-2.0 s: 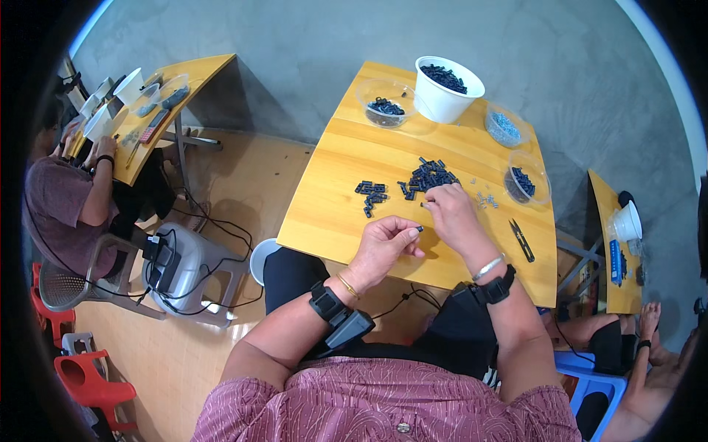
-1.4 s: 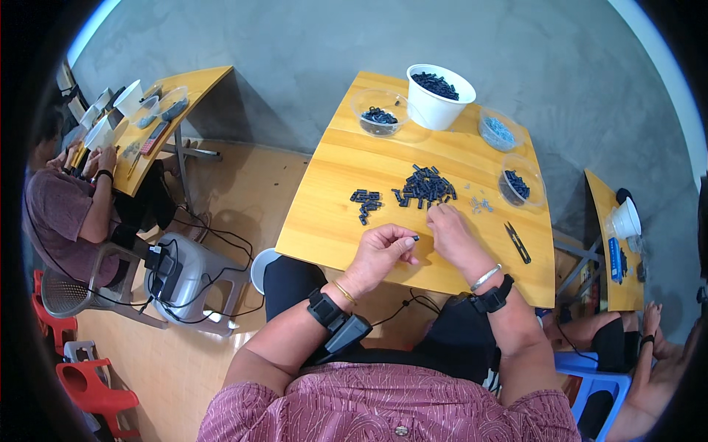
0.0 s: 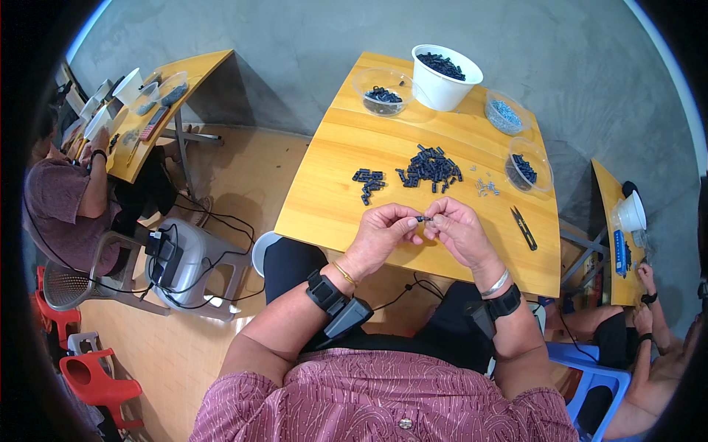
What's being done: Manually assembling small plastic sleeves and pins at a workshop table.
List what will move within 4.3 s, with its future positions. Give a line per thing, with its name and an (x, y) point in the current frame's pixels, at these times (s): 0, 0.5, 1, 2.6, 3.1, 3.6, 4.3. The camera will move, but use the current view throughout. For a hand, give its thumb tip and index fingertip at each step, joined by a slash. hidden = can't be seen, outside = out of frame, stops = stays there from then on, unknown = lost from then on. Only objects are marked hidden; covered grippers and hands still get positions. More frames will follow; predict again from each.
small dark plastic plug: (419, 219) (421, 224) (422, 226) (431, 233) (425, 224) (420, 214) (433, 227)
left hand: (413, 223)/(419, 219) (413, 228)/(418, 226) (415, 227)/(419, 229) (427, 239)/(425, 237) (420, 241)/(418, 244) (422, 220)/(420, 225) (423, 232)/(425, 236)
right hand: (434, 219)/(429, 215) (430, 226)/(426, 224) (426, 228)/(424, 226) (444, 217)/(441, 213) (432, 215)/(429, 217) (438, 221)/(440, 214) (442, 229)/(441, 223)

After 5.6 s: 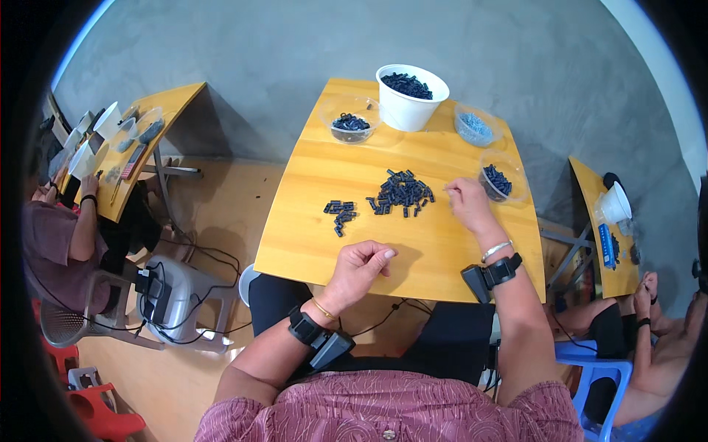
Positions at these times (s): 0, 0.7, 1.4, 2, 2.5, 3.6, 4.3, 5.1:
small dark plastic plug: hidden (434, 204) (413, 227) (392, 251) (388, 246) (396, 253) (398, 258) (394, 261)
tiny pale blue pin: hidden hidden hidden hidden (443, 225) (405, 251) (402, 258) hidden
left hand: (388, 255)/(393, 259) (389, 256)/(394, 260) (392, 255)/(394, 252) (387, 253)/(393, 249) (382, 252)/(389, 245) (385, 257)/(396, 253) (389, 259)/(395, 261) (384, 258)/(391, 264)
right hand: (450, 193)/(452, 192) (437, 212)/(438, 207) (404, 258)/(403, 253) (463, 215)/(463, 212) (442, 228)/(443, 225) (407, 252)/(406, 250) (407, 258)/(404, 258) (388, 285)/(392, 246)

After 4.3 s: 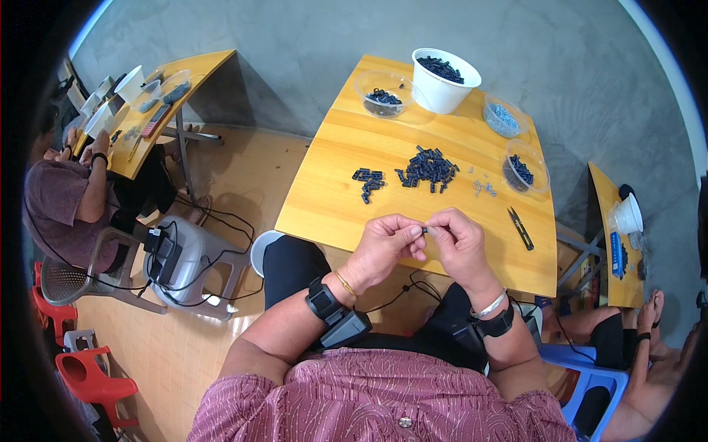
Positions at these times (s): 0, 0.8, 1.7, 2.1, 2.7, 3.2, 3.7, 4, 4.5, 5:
small dark plastic plug: (424, 230) (419, 233) (410, 218) (411, 214) (411, 217) (413, 219) (414, 221) (412, 224) (416, 218) (418, 222)
dark plastic sleeve: hidden hidden (441, 191) (445, 194) (423, 217) (419, 219) stops
left hand: (415, 230)/(420, 233) (410, 229)/(415, 236) (403, 219)/(409, 218) (402, 216)/(408, 214) (403, 219)/(410, 216) (405, 222)/(412, 219) (405, 222)/(412, 222) (403, 222)/(408, 225) (407, 219)/(412, 222) (409, 223)/(415, 219)
right hand: (433, 231)/(430, 230) (412, 254)/(420, 217) (447, 194)/(445, 191) (445, 198)/(445, 196) (426, 215)/(424, 216) (423, 219)/(424, 220) (423, 224)/(425, 224) (417, 229)/(421, 229) (420, 219)/(418, 217) (423, 230)/(424, 227)

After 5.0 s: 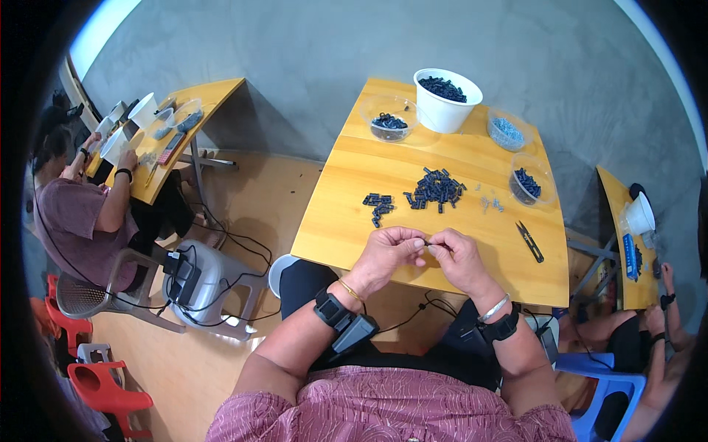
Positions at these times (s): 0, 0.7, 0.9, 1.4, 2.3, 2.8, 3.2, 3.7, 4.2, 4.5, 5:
black thread snips: (530, 242) (530, 242) (530, 242) (530, 242) (530, 242) (530, 242) (530, 242) (530, 242) (525, 235) (524, 242) (461, 253)
small dark plastic plug: (427, 243) (442, 257) hidden hidden (443, 244) (438, 245) (440, 246) (437, 246) (436, 242) (435, 239) (428, 235)
dark plastic sleeve: (429, 244) hidden hidden hidden (446, 244) (442, 245) (443, 245) (440, 245) (439, 242) (438, 239) (431, 234)
left hand: (418, 244)/(423, 240) (439, 262)/(438, 261) (436, 263)/(435, 264) (432, 265)/(431, 266) (434, 248)/(435, 252) (429, 252)/(432, 250) (430, 250)/(431, 252) (427, 247)/(427, 254) (426, 244)/(428, 250) (425, 244)/(429, 243) (419, 243)/(422, 236)
right hand: (432, 251)/(433, 247) (458, 235)/(456, 231) (446, 226)/(442, 221) (442, 230)/(438, 226) (449, 249)/(451, 245) (453, 249)/(451, 242) (445, 252)/(444, 246) (467, 244)/(467, 240) (524, 245)/(531, 240) (520, 248)/(527, 242) (449, 263)/(446, 253)

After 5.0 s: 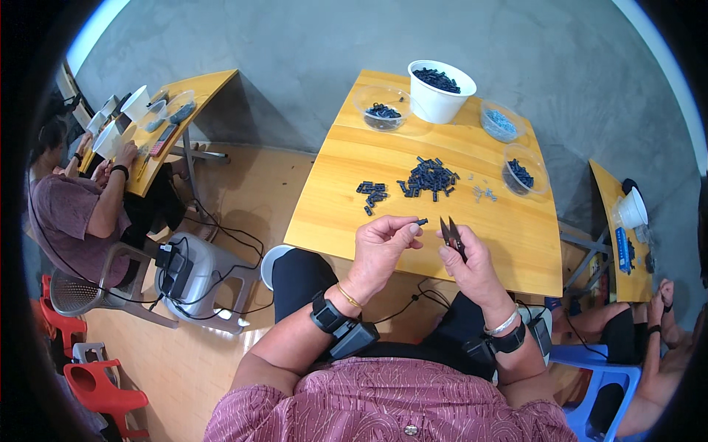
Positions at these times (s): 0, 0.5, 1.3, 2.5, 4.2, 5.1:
black thread snips: (455, 240) (443, 239) (449, 243) (446, 244) hidden (507, 234)
small dark plastic plug: (421, 222) (424, 222) (425, 225) (428, 231) (415, 227) (426, 239)
dark plastic sleeve: (425, 221) (426, 222) (428, 224) (430, 230) (417, 228) (429, 241)
left hand: (412, 230)/(416, 222) (416, 232)/(418, 222) (417, 237)/(420, 227) (423, 237)/(425, 227) (403, 229)/(409, 226) (420, 244)/(426, 238)
right hand: (443, 250)/(440, 240) (437, 251)/(434, 225) (442, 259)/(438, 232) (444, 255)/(437, 222) (480, 236)/(479, 215) (431, 251)/(431, 246)

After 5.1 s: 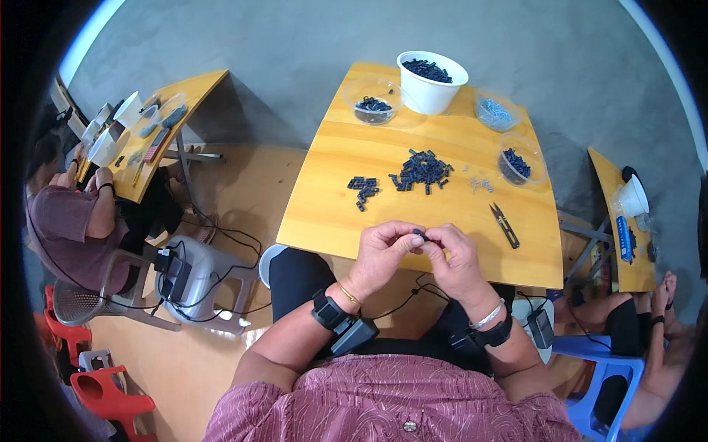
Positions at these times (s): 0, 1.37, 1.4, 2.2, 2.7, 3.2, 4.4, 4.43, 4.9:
small dark plastic plug: (420, 234) (367, 232) (367, 232) (373, 226) hidden hidden hidden hidden hidden
left hand: (414, 240)/(420, 233) (371, 239)/(372, 233) (370, 238)/(371, 232) (370, 235)/(369, 229) (377, 229)/(375, 225) (372, 226)/(372, 222) (428, 242)/(431, 244) (425, 245)/(428, 246) (412, 247)/(415, 242)
right hand: (425, 247)/(426, 241) (459, 251)/(456, 242) (459, 251)/(455, 242) (448, 234)/(450, 233) (452, 228)/(451, 229) (449, 225)/(450, 225) (460, 227)/(460, 214) (478, 215)/(477, 202) (446, 189)/(446, 183)

